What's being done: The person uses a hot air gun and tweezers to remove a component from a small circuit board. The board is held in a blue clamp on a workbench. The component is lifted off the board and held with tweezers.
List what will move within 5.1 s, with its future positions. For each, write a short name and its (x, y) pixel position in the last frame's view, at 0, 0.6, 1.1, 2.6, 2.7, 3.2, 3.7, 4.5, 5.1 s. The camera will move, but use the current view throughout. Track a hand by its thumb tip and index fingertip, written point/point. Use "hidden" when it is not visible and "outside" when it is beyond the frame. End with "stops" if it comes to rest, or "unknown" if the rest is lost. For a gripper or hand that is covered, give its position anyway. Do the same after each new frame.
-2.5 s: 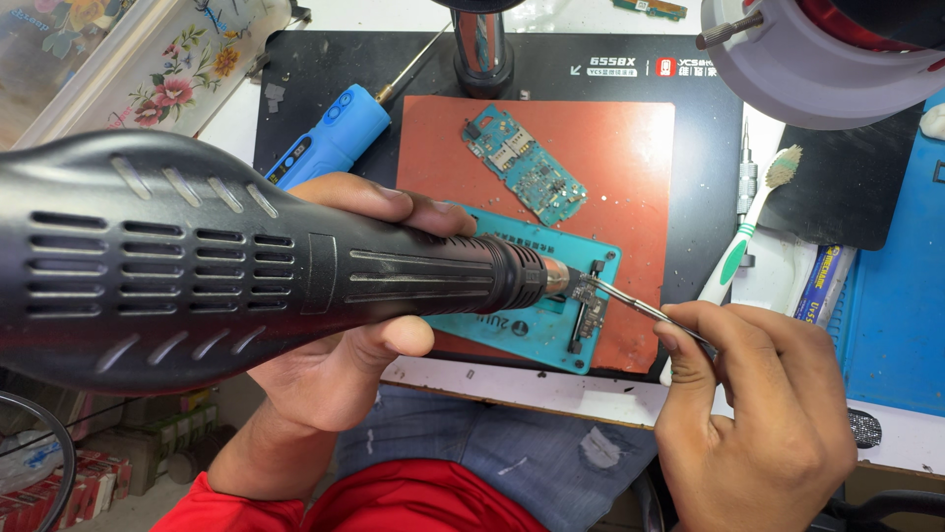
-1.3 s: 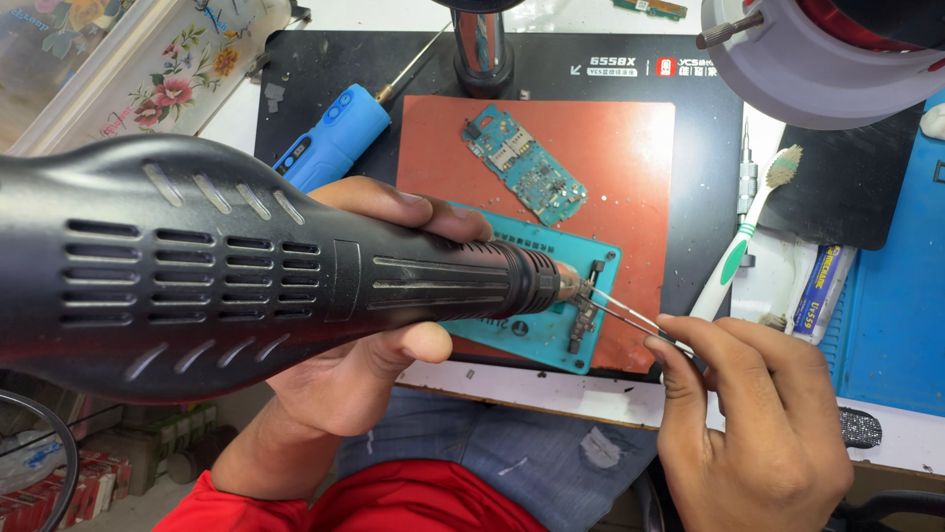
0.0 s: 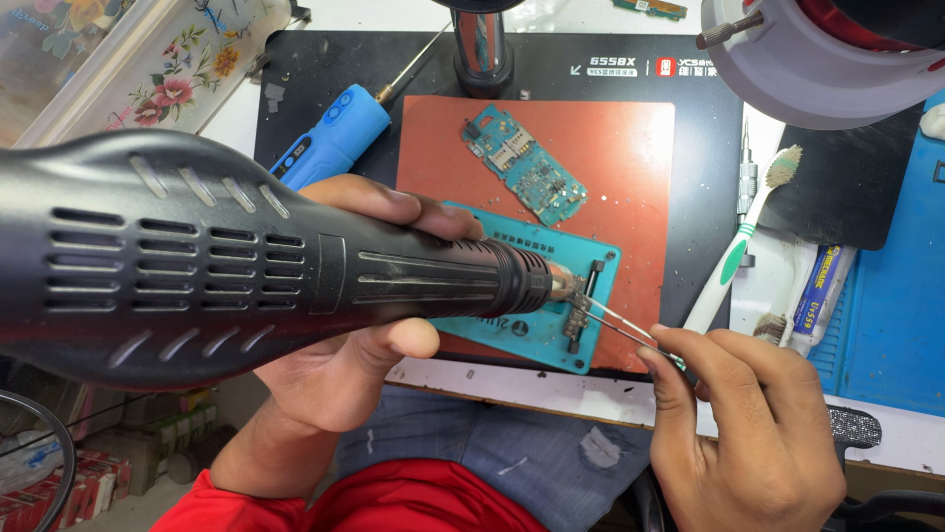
black hot air gun: (282, 270) (275, 278) (271, 274) (268, 286) (265, 287) (272, 280) (242, 274) (228, 283) (237, 294)
left hand: (431, 330)/(397, 208) (426, 332)/(394, 214) (422, 333)/(391, 204) (417, 343)/(387, 214) (414, 343)/(385, 214) (419, 336)/(389, 210) (405, 340)/(371, 212) (385, 347)/(354, 210) (393, 357)/(365, 218)
right hand: (642, 355)/(670, 330) (642, 347)/(667, 326) (643, 357)/(674, 332) (629, 360)/(654, 342) (632, 358)/(659, 336) (638, 358)/(667, 333) (642, 351)/(673, 332) (641, 344)/(671, 318) (651, 341)/(680, 314)

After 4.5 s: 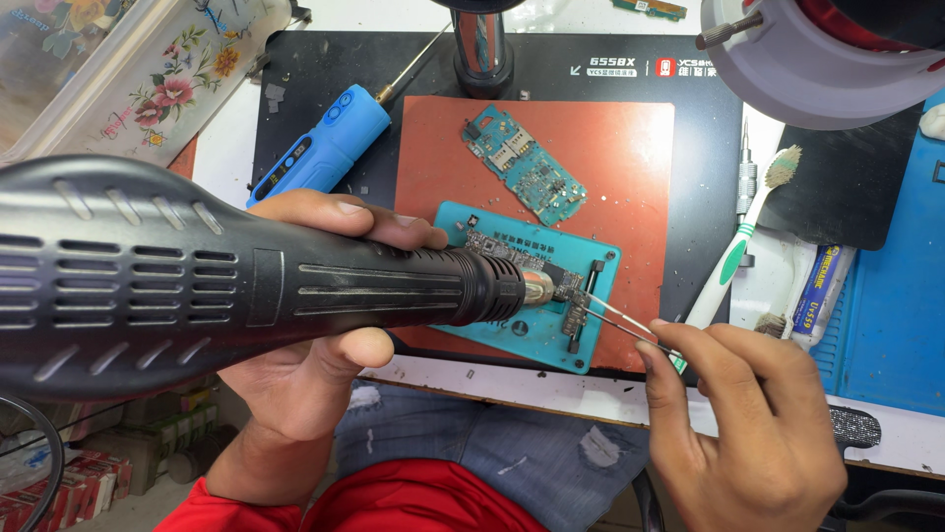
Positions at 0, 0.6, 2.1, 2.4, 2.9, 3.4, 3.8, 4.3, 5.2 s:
black hot air gun: (222, 285) (230, 296) (195, 338) (189, 358) (186, 368) (205, 343) (199, 332) (214, 320) (205, 304)
metal tweezers: (650, 337) (654, 329) (651, 292) (656, 292) (662, 289) (654, 289) (651, 289) (643, 290) (641, 311)
left hand: (379, 349)/(349, 211) (387, 359)/(361, 219) (384, 391)/(353, 229) (383, 405)/(354, 242) (378, 410)/(350, 246) (396, 383)/(359, 231) (389, 384)/(353, 222) (391, 361)/(356, 228) (379, 351)/(342, 225)
right hand: (641, 344)/(671, 318) (651, 342)/(680, 315) (700, 330)/(660, 272) (686, 322)/(659, 274) (703, 317)/(668, 267) (701, 324)/(663, 276) (699, 317)/(658, 270) (698, 335)/(650, 273) (638, 329)/(650, 288)

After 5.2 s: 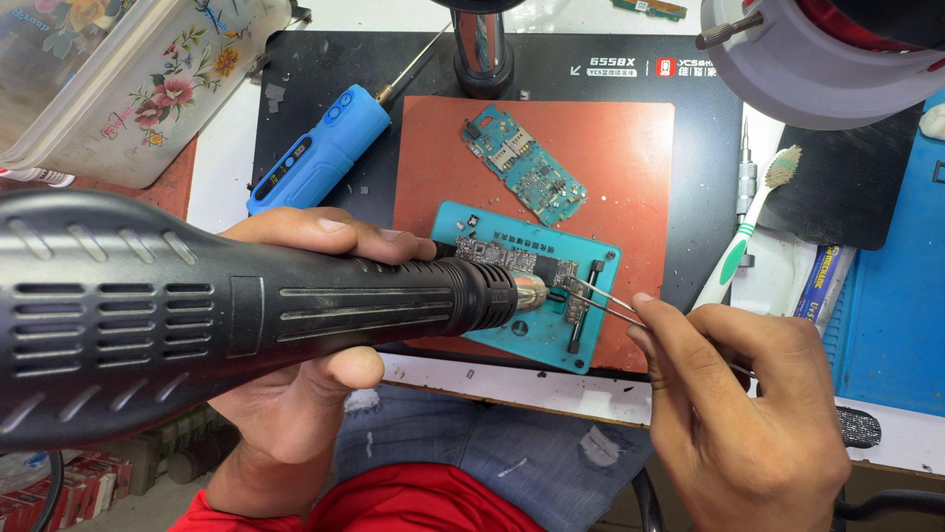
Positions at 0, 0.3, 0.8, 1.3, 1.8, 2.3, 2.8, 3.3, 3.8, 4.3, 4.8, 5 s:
black hot air gun: (198, 316) (202, 315) (231, 315) (233, 320) (209, 316) (182, 317) (176, 307) (161, 313) (188, 313) (214, 310) (218, 307) (222, 306)
left hand: (374, 362)/(337, 234) (376, 360)/(337, 221) (404, 361)/(366, 226) (408, 360)/(364, 216) (391, 360)/(352, 228) (371, 360)/(334, 228) (368, 352)/(328, 225) (353, 357)/(312, 229) (375, 358)/(333, 228) (388, 354)/(343, 222) (391, 352)/(347, 221) (394, 350)/(348, 213)
right hand: (636, 334)/(649, 293) (638, 335)/(654, 295) (634, 333)/(652, 295) (625, 326)/(646, 295) (626, 331)/(645, 309) (626, 337)/(645, 313) (628, 324)/(649, 293) (623, 328)/(645, 302) (620, 327)/(646, 306) (627, 333)/(649, 308) (631, 318)/(650, 288) (628, 317)/(646, 290)

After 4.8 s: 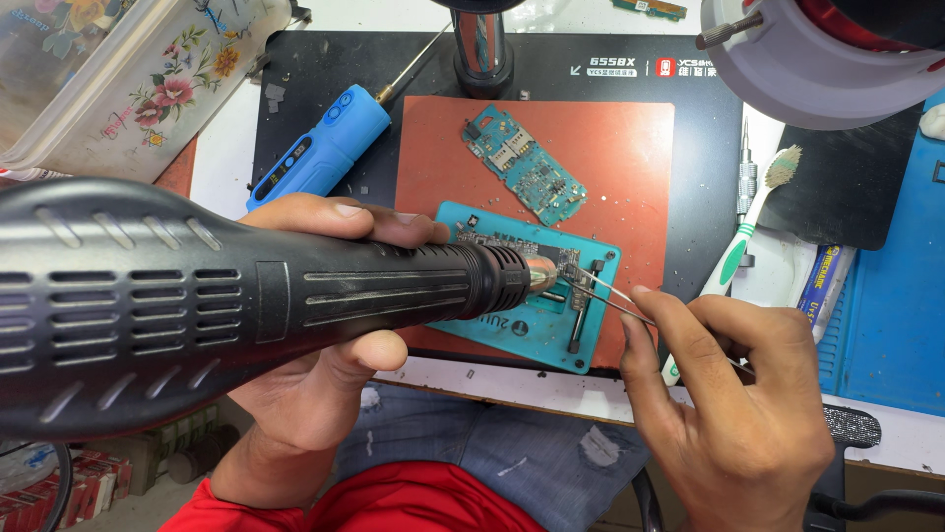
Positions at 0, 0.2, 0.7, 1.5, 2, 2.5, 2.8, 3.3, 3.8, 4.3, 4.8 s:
black hot air gun: (224, 303) (228, 303) (242, 296) (270, 314) (288, 324) (301, 337) (299, 344) (294, 349) (296, 376) (316, 362) (307, 341)
metal tweezers: (638, 310) (638, 311) (644, 312) (635, 315) (634, 316) (635, 316) (633, 315) (665, 333) (655, 335) (656, 330) (655, 315)
left hand: (396, 349)/(351, 219) (399, 346)/(352, 211) (404, 339)/(360, 207) (426, 344)/(381, 218) (438, 351)/(394, 222) (457, 349)/(408, 225) (453, 368)/(412, 241) (448, 374)/(406, 244) (450, 377)/(412, 251) (464, 369)/(423, 255) (454, 367)/(416, 245)
right hand: (632, 318)/(651, 287) (629, 316)/(648, 289) (633, 318)/(654, 291) (631, 318)/(653, 291) (630, 320)/(653, 289) (632, 327)/(653, 293) (633, 323)/(654, 293) (665, 356)/(691, 322) (645, 346)/(670, 310) (646, 344)/(674, 311) (642, 327)/(675, 296)

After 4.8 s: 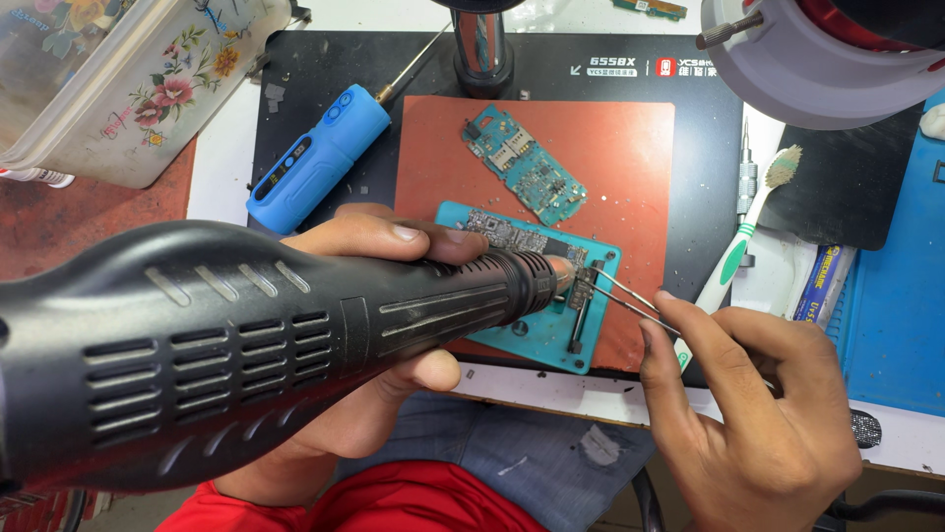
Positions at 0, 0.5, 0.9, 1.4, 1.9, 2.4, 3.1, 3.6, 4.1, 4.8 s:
black hot air gun: (312, 344) (293, 340) (287, 350) (288, 348) (306, 345) (287, 363) (274, 355) (269, 358) (273, 356) (258, 374)
metal tweezers: (659, 315) (661, 315) (665, 332) (657, 333) (651, 339) (639, 340) (639, 338) (646, 345) (635, 347) (629, 357)
left hand: (461, 369)/(421, 246) (451, 371)/(403, 233) (452, 380)/(409, 237) (455, 378)/(412, 237) (467, 381)/(425, 245) (448, 392)/(410, 252) (435, 385)/(398, 244) (432, 391)/(394, 244) (437, 383)/(398, 244) (427, 403)/(396, 257)
right hand: (645, 327)/(678, 296) (654, 325)/(684, 296) (656, 341)/(684, 307) (645, 342)/(675, 312) (643, 349)/(667, 316) (636, 350)/(659, 325) (633, 344)/(656, 315) (643, 359)/(664, 328) (630, 359)/(656, 329) (621, 379)/(648, 341)

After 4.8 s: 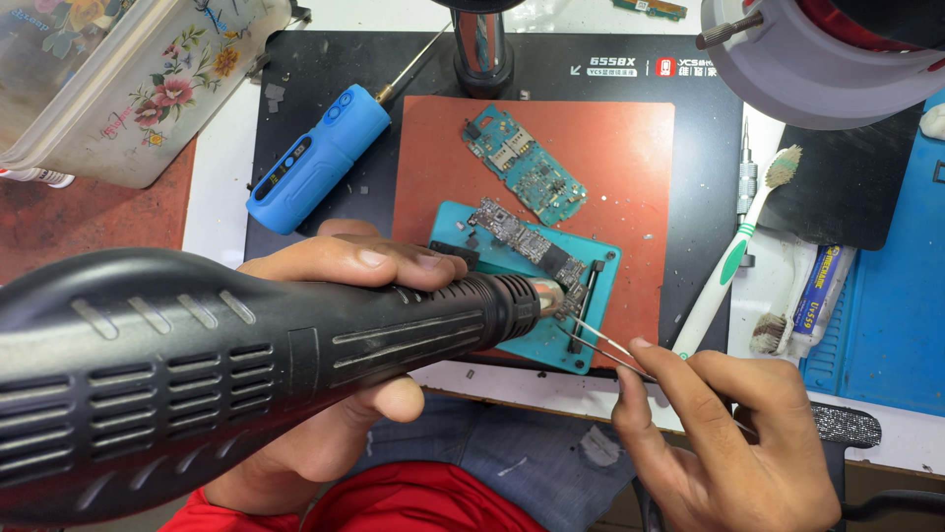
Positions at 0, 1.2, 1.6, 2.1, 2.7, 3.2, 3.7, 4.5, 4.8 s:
black hot air gun: (254, 377) (256, 390) (248, 398) (237, 408) (241, 399) (279, 390) (291, 374) stops
left hand: (424, 406)/(394, 259) (420, 404)/(393, 273) (417, 417)/(386, 285) (406, 420)/(372, 282) (412, 413)/(383, 283) (437, 415)/(406, 286) (444, 407)/(414, 264) stops
right hand: (621, 381)/(648, 343) (614, 388)/(633, 352) (609, 381)/(627, 357) (607, 382)/(625, 359) (635, 395)/(656, 360) (631, 379)/(658, 349) (638, 352)/(664, 336) (635, 379)/(661, 351) (633, 363)/(657, 340)

